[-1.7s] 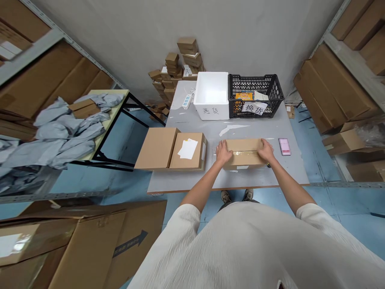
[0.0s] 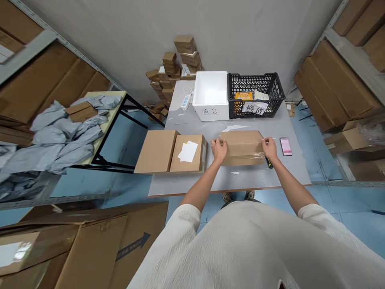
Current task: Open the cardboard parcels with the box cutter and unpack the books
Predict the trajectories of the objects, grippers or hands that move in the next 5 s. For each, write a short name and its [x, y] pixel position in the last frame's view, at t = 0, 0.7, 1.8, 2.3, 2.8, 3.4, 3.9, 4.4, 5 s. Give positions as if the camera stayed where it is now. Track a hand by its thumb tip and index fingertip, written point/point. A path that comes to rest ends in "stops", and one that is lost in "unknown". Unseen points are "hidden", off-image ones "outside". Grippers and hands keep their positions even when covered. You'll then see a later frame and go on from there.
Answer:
taped cardboard parcel with white labels: [242, 149] [243, 156] [245, 147] [245, 148] [235, 146] [230, 144] [247, 144] [254, 144] [242, 145]
right hand: [262, 140]/[263, 141] [257, 149]/[258, 143] [264, 146]/[266, 143] [262, 150]/[262, 146] [259, 140]/[254, 139] [247, 141]/[250, 136] [262, 136]/[265, 132] [269, 137]/[269, 130] [261, 132]/[262, 125]

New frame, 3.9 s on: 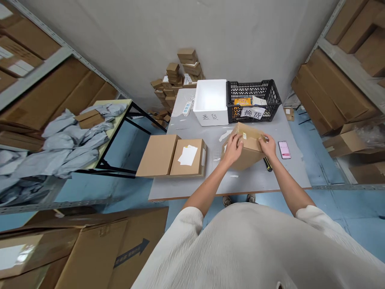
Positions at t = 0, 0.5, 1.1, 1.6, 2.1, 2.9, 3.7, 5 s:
taped cardboard parcel with white labels: [245, 147] [252, 147] [240, 148] [232, 149] [239, 152] stops
black and yellow box cutter: [267, 164] [267, 164] [267, 164] [267, 164] [267, 164] [267, 164] [270, 158] [243, 149]
left hand: [241, 142]/[243, 135] [242, 146]/[245, 139] [254, 141]/[252, 137] [225, 140]/[227, 134] [222, 148]/[223, 142] [237, 158]/[237, 152] [235, 158]/[234, 152] [227, 161]/[231, 157]
right hand: [260, 139]/[262, 135] [266, 140]/[267, 133] [258, 135]/[259, 129] [250, 150]/[250, 146] [254, 151]/[256, 145] [267, 154]/[265, 149] [266, 166]/[267, 162] [248, 150]/[256, 154]

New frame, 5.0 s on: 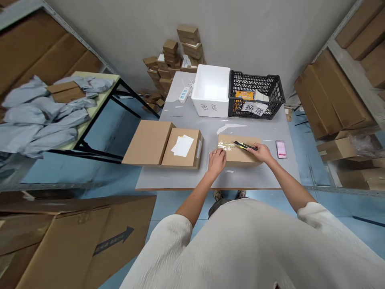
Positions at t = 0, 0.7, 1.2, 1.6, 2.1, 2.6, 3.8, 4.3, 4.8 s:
black and yellow box cutter: [245, 147] [230, 147] [227, 147] [227, 147] [230, 147] [248, 148] [271, 148] [275, 150] [276, 148]
left hand: [224, 157]/[228, 153] [224, 158]/[228, 153] [224, 158]/[228, 153] [224, 158]/[229, 153] [224, 159]/[228, 153] [229, 160]/[229, 150] [242, 159]/[242, 151] [241, 159]/[242, 152] [250, 163]/[252, 151]
right hand: [246, 148]/[254, 152] [237, 148]/[235, 146] [235, 148]/[233, 146] [234, 147]/[234, 147] [236, 147]/[236, 147] [250, 149]/[250, 149] [271, 149]/[270, 150] [277, 151]/[274, 151] [277, 150]/[273, 149]

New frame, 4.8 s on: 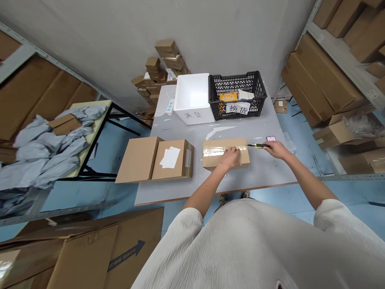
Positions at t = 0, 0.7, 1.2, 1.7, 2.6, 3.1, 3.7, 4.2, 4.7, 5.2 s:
black and yellow box cutter: [260, 146] [255, 147] [258, 151] [259, 149] [257, 152] [259, 151] [254, 140] [235, 142] [238, 148] [233, 134]
left hand: [240, 164]/[240, 152] [239, 165]/[240, 152] [239, 166]/[240, 151] [237, 153]/[238, 145] [235, 151]/[235, 141] [235, 151]/[236, 142] [234, 155]/[232, 147] [225, 163]/[227, 153] [211, 155]/[218, 149] [237, 158]/[226, 146]
right hand: [264, 147]/[262, 146] [260, 146]/[257, 147] [258, 153]/[261, 155] [261, 151]/[261, 152] [259, 155]/[255, 149] [262, 154]/[258, 147] [256, 145]/[255, 139] [238, 145]/[237, 142] [239, 153]/[240, 149] [233, 138]/[234, 135]

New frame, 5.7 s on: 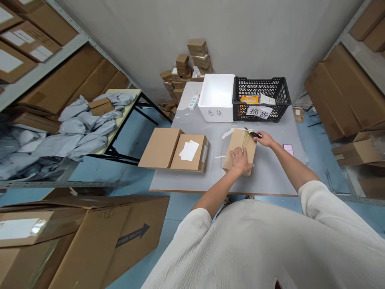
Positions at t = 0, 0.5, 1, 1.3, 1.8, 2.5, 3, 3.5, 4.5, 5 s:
black and yellow box cutter: [254, 134] [258, 152] [267, 149] [268, 151] [264, 152] [266, 155] [271, 154] [268, 157] [266, 152] [256, 154]
left hand: [252, 165]/[245, 147] [232, 165]/[242, 149] [248, 161]/[251, 146] [246, 165]/[251, 151] [245, 167]/[252, 153] [245, 168]/[251, 155] [249, 165]/[253, 150] [246, 154]/[249, 141] [245, 152]/[248, 145] [225, 166]/[221, 146]
right hand: [254, 138]/[255, 135] [258, 156]/[258, 154] [269, 151]/[269, 151] [271, 152]/[269, 152] [268, 151]/[265, 153] [266, 158]/[268, 159] [270, 156]/[272, 158] [270, 161]/[266, 155] [267, 156]/[266, 151] [255, 159]/[255, 154]

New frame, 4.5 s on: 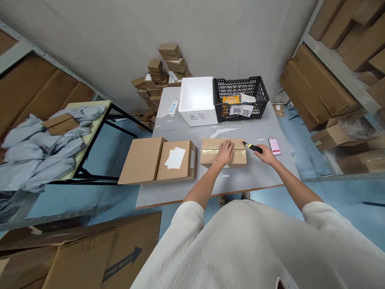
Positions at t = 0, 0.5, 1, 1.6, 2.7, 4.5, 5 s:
taped cardboard parcel with white labels: [223, 153] [224, 153] [232, 161] [235, 163] [237, 160] [234, 151] [233, 151]
black and yellow box cutter: [253, 148] [244, 151] [255, 146] [256, 146] [259, 155] [255, 143] [246, 136]
left hand: [232, 151]/[235, 144] [216, 168]/[208, 149] [220, 164]/[215, 150] [221, 153]/[216, 154] [223, 172]/[217, 166] [219, 158]/[213, 148] [219, 160]/[218, 154]
right hand: [254, 152]/[253, 147] [243, 156]/[243, 152] [252, 149]/[253, 147] [254, 146]/[255, 146] [256, 156]/[258, 156] [252, 142]/[254, 143] [246, 139]/[245, 140]

